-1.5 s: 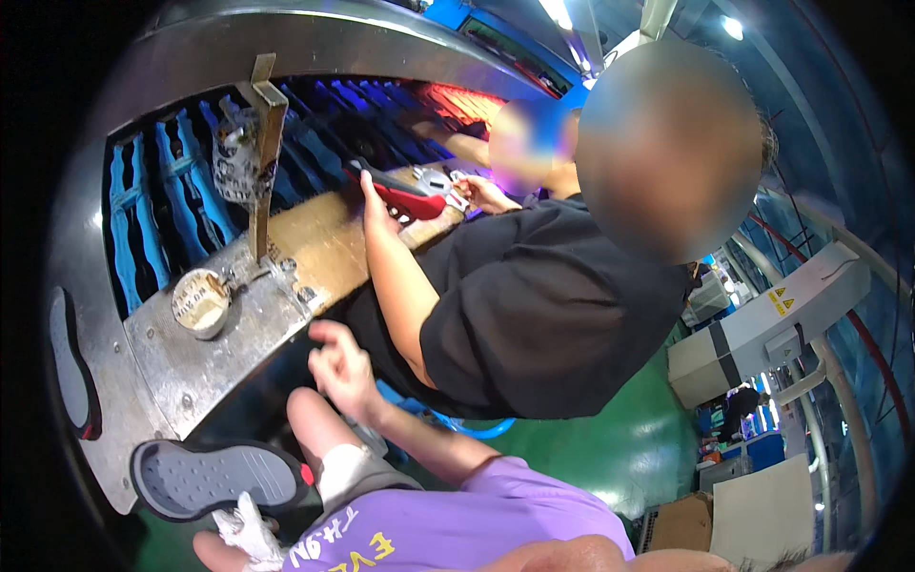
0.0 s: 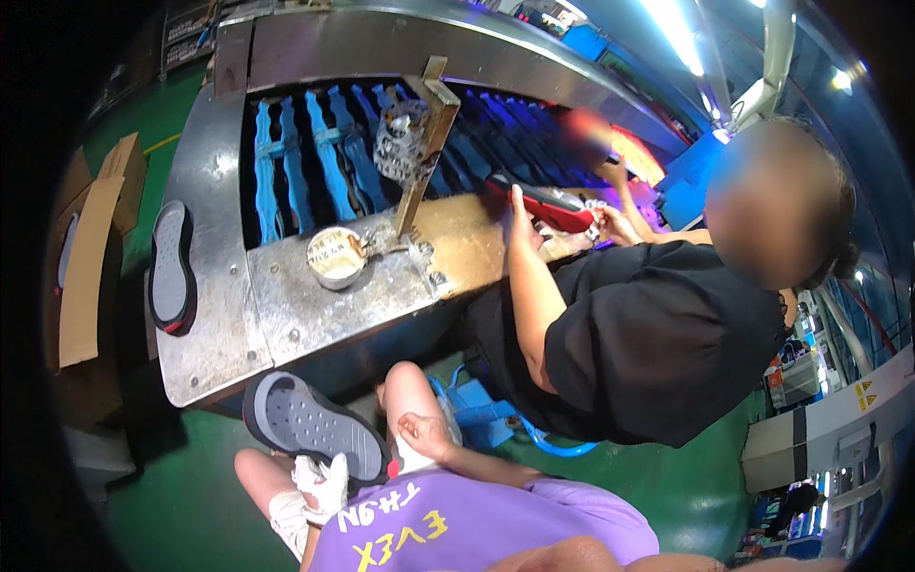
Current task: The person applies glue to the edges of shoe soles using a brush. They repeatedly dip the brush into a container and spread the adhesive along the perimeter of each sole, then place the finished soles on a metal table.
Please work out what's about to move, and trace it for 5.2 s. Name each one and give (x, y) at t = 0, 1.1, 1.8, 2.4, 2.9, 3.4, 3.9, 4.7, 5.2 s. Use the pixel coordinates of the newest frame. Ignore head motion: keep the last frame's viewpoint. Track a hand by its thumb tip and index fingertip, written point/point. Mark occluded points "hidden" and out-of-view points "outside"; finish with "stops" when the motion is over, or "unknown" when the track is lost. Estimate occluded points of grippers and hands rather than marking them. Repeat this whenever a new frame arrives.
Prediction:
gray, black and red shoe sole: (317, 428) (232, 427) (223, 416) (199, 346) (192, 296) (175, 303) (171, 327) (163, 357) (158, 362)
small glue brush: (383, 250) (379, 241) (347, 252) (351, 259) (371, 262) (340, 339) (323, 361) (332, 347) (324, 367)
left hand: (337, 455)/(315, 443) (241, 447)/(234, 441) (235, 432)/(228, 434) (210, 370)/(180, 359) (227, 329)/(204, 318) (244, 348)/(209, 337) (255, 370)/(239, 369) (255, 388)/(233, 383) (250, 386)/(233, 388)
right hand: (400, 426)/(402, 420) (376, 231)/(383, 237) (340, 256)/(347, 251) (353, 271)/(357, 266) (376, 274)/(378, 267) (346, 339)/(351, 332) (327, 370)/(328, 360) (331, 358)/(332, 351) (327, 375)/(328, 368)

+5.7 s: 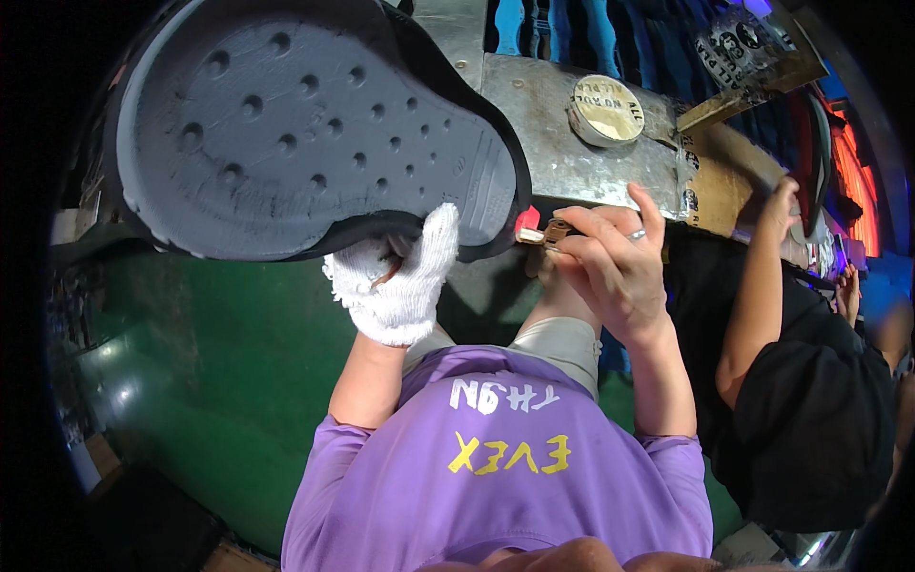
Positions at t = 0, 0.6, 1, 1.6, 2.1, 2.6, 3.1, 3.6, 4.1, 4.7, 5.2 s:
gray, black and red shoe sole: (315, 136) (310, 143) (310, 140) (299, 157) (304, 152) (300, 155) (292, 164) (299, 160) (265, 184) (303, 184) (455, 248)
small glue brush: (545, 237) (561, 216) (540, 254) (540, 248) (555, 226) (540, 243) (547, 245) (535, 262) (535, 279) (543, 289) (615, 218)
left hand: (448, 216)/(417, 200) (443, 223)/(421, 211) (439, 215)/(415, 218) (431, 221)/(415, 231) (428, 219)/(413, 234) (426, 217)/(410, 234) (418, 228)/(398, 229) (402, 227)/(381, 219) (252, 205)/(282, 176) (285, 215)/(312, 196) (430, 253)/(458, 241)
right hand: (561, 256)/(567, 249) (571, 236)/(580, 233) (556, 267)/(560, 264) (556, 269)/(560, 263) (569, 250)/(577, 242) (558, 266)/(561, 261) (561, 266)/(565, 258) (552, 281)/(555, 276) (554, 283)/(560, 286) (560, 290)/(564, 292) (634, 250)/(650, 251)

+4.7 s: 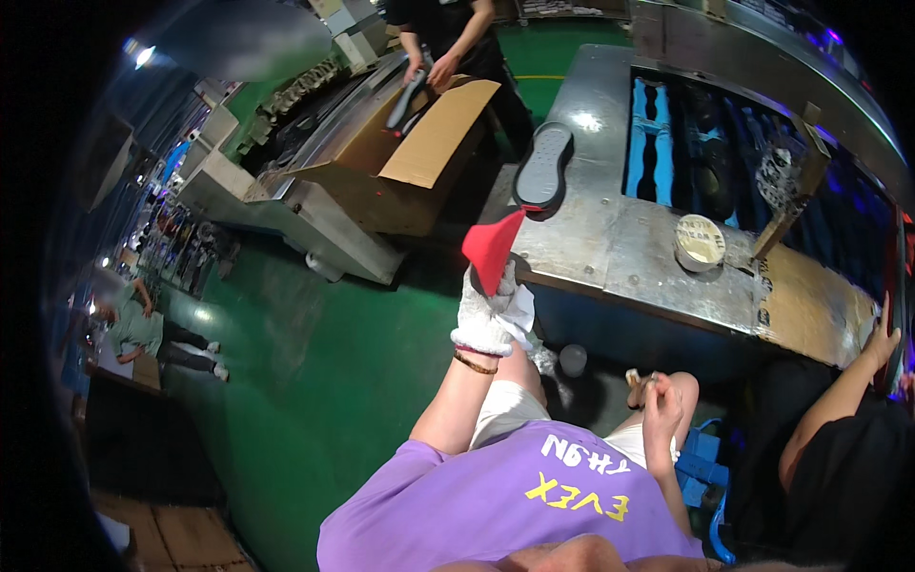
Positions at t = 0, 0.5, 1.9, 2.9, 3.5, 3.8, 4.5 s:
gray, black and red shoe sole: (490, 250) (582, 311) (790, 320) stops
gray, black and red shoe sole: (543, 169) (543, 169) (545, 171) (561, 265) (527, 208) (479, 202) (470, 225)
small glue brush: (638, 383) (669, 276) (647, 398) (698, 246) (713, 239) (667, 293) (627, 303)
left hand: (471, 265)/(492, 262) (566, 310)/(584, 313) (531, 186)/(512, 190) (536, 290)/(554, 300) (562, 281)/(554, 262) (573, 293)/(561, 273) (585, 325)/(583, 307)
right hand: (650, 385)/(653, 389) (682, 298)/(692, 299) (657, 404)/(658, 403) (701, 246)/(705, 247) (716, 254)/(717, 249) (672, 308)/(675, 301) (631, 323)/(638, 313)

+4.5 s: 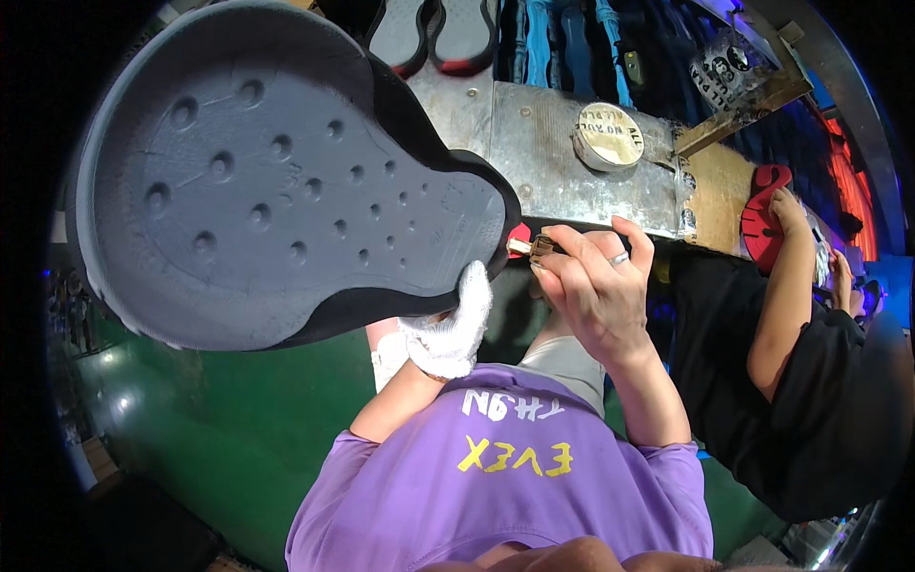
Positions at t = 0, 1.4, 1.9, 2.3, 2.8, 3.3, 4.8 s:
gray, black and red shoe sole: (286, 186) (359, 112) (383, 82) (379, 96) (358, 115) (351, 120) (364, 130)
small glue brush: (535, 247) (613, 145) (621, 136) (591, 212) (548, 230) (567, 222) (567, 229)
left hand: (476, 275)/(468, 250) (441, 240)/(436, 232) (460, 218)/(435, 193) (480, 218)/(464, 196) (490, 236)/(495, 215) (492, 240)/(488, 220) (482, 256)/(471, 246)
right hand: (543, 272)/(553, 262) (623, 143)/(628, 147) (633, 147)/(633, 148) (602, 229)/(613, 227) (559, 249)/(568, 243) (579, 239)/(586, 234) (580, 249)/(589, 244)

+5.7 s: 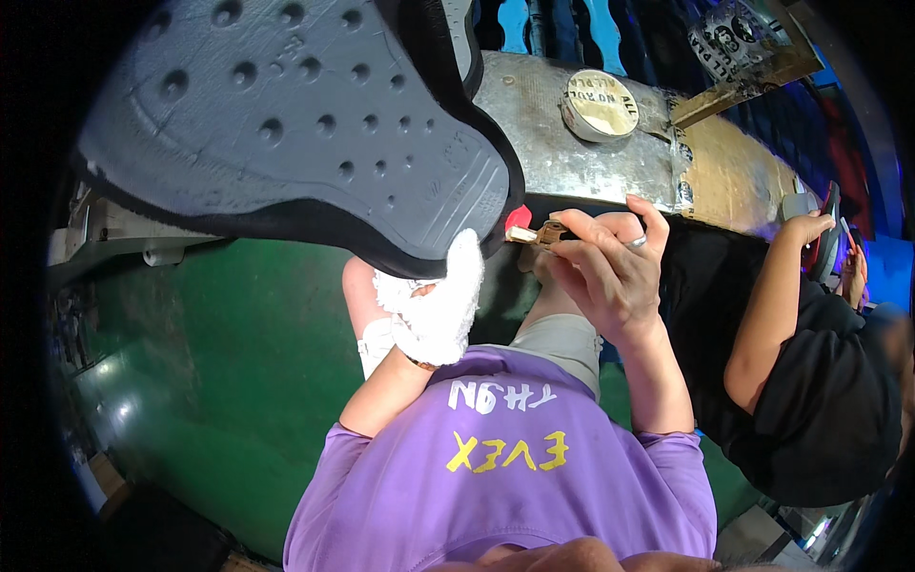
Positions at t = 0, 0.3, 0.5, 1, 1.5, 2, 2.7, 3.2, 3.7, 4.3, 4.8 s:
gray, black and red shoe sole: (307, 122) (306, 123) (304, 122) (298, 120) (299, 129) (300, 130) (296, 130) (305, 127) (311, 163) (728, 202) (727, 165)
small glue brush: (538, 236) (566, 210) (557, 217) (543, 243) (556, 224) (539, 248) (560, 229) (556, 263) (535, 300) (543, 304) (532, 296)
left hand: (451, 237)/(448, 240) (459, 243)/(446, 232) (463, 244)/(459, 241) (459, 239)/(445, 220) (452, 246)/(449, 243) (461, 250)/(460, 246) (455, 248)/(461, 234) (388, 202)/(388, 190) (302, 223)/(356, 191) (726, 236)/(708, 248) (458, 58)/(483, 14)
right hand: (557, 253)/(563, 247) (576, 233)/(588, 228) (571, 241)/(585, 237) (565, 262)/(572, 258) (567, 250)/(575, 246) (558, 261)/(565, 262) (571, 253)/(582, 252) (568, 278)/(583, 277) (547, 302)/(554, 303) (552, 304)/(556, 305) (544, 290)/(546, 289)

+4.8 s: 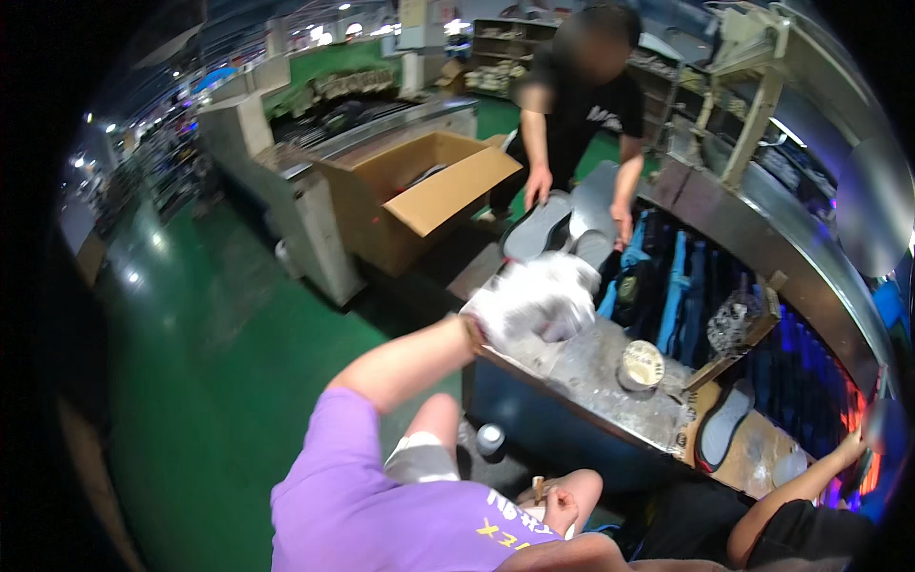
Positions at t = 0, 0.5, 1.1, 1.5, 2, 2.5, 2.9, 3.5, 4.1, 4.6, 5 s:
gray, black and red shoe sole: hidden (573, 272) (573, 272) (573, 272) (573, 272) (573, 272) (575, 275) (574, 255) (528, 258) (515, 270) (518, 275)
small glue brush: (539, 490) (542, 483) (547, 473) (550, 465) (551, 444) (631, 402) (638, 371) (646, 360) (587, 398) (575, 398) (586, 400)
left hand: (576, 295)/(590, 283) (627, 9)/(634, 9) outside (530, 181)/(522, 176) (505, 241)/(497, 243) (550, 262)/(549, 255) (558, 268)/(553, 267) (565, 252)/(569, 252) (547, 338)/(521, 307) (536, 362)/(522, 330) (536, 360)/(515, 325)
right hand: (551, 489)/(551, 491) (842, 382)/(839, 389) (779, 390)/(774, 397) (560, 468)/(558, 474) (564, 450)/(564, 454) (640, 408)/(645, 409) (638, 373)/(644, 377) (647, 372)/(650, 367) (582, 410)/(591, 409) (573, 409)/(580, 412) (585, 410)/(589, 413)

